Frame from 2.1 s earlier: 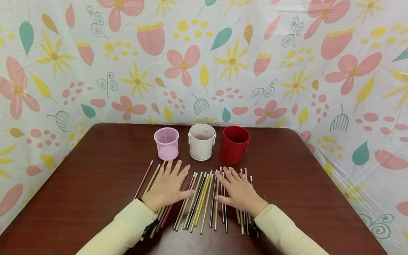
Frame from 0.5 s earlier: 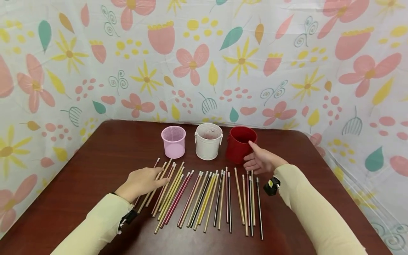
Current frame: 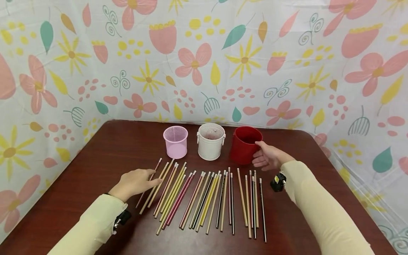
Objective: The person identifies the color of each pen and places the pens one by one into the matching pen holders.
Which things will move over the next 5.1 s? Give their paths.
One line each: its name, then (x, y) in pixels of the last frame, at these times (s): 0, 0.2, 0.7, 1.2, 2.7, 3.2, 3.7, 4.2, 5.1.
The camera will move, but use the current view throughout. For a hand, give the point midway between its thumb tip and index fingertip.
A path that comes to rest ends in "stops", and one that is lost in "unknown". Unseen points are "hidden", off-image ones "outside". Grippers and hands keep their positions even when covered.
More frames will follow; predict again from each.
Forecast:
red pencil: (149, 183) (149, 183) (149, 183) (149, 183) (152, 163) (153, 151) (147, 133) (150, 124) (158, 123)
left hand: (165, 177) (159, 179) (156, 180) (153, 181) (159, 160) (159, 146) (154, 129) (157, 119) (164, 118)

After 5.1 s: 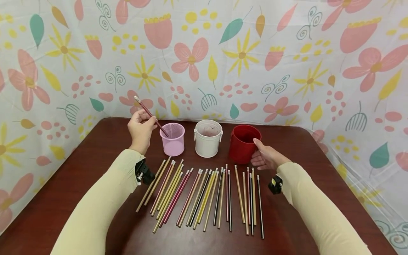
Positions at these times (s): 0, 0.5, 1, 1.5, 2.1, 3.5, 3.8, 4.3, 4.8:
red pencil: (152, 118) (162, 128) (160, 129) (165, 133) (161, 135) stops
gold pencil: (151, 186) (151, 186) (151, 186) (151, 186) (151, 186) (152, 184) (154, 182) (151, 170) (158, 158)
left hand: (160, 114) (168, 124) (173, 129) (172, 131) (161, 132) (165, 173) (168, 169) (165, 160) (170, 147)

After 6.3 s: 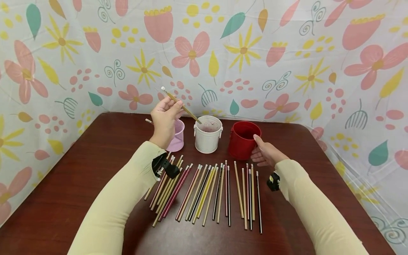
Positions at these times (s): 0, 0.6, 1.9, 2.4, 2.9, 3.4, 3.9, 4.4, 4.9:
gold pencil: (182, 106) (195, 112) (199, 124) stops
gold pencil: (150, 191) (150, 191) (150, 191) (150, 191) (150, 191) (150, 191) (157, 174) (160, 167) (164, 160)
left hand: (187, 99) (200, 106) (207, 124) (205, 125) (197, 130) (173, 158) (168, 169) (168, 167) (172, 157)

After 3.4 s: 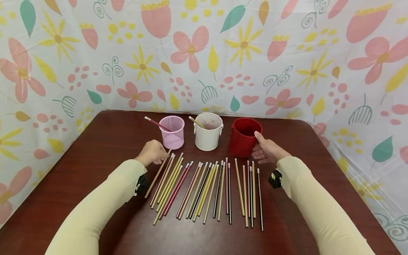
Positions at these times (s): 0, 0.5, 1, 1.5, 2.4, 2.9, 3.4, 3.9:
gold pencil: (158, 174) (155, 174) (157, 167) (158, 160) (166, 120) (179, 104) (195, 109) (200, 115)
left hand: (173, 156) (168, 167) (168, 165) (172, 155) (176, 118) (187, 98) (203, 105) (210, 116)

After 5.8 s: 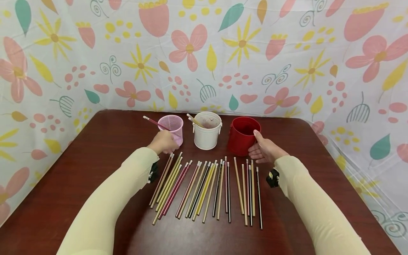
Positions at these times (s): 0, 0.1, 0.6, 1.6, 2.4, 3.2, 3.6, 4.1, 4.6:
red pencil: (161, 180) (161, 180) (159, 180) (155, 167) (137, 132) (148, 93) (156, 101) (164, 117) (164, 122)
left hand: (182, 148) (178, 154) (171, 166) (174, 153) (147, 118) (157, 85) (160, 94) (168, 112) (172, 122)

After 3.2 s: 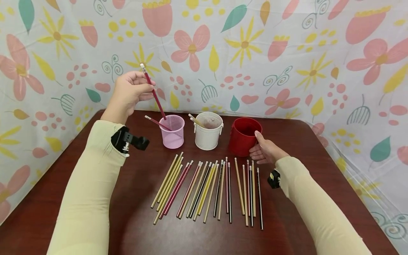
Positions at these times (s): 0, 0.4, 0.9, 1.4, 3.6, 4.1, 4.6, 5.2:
red pencil: (154, 92) (160, 101) (167, 117) (167, 122) (163, 123) stops
gold pencil: (164, 181) (164, 181) (164, 181) (164, 181) (164, 181) (164, 181) (167, 174) (171, 162)
left hand: (160, 84) (163, 94) (170, 112) (174, 122) unknown

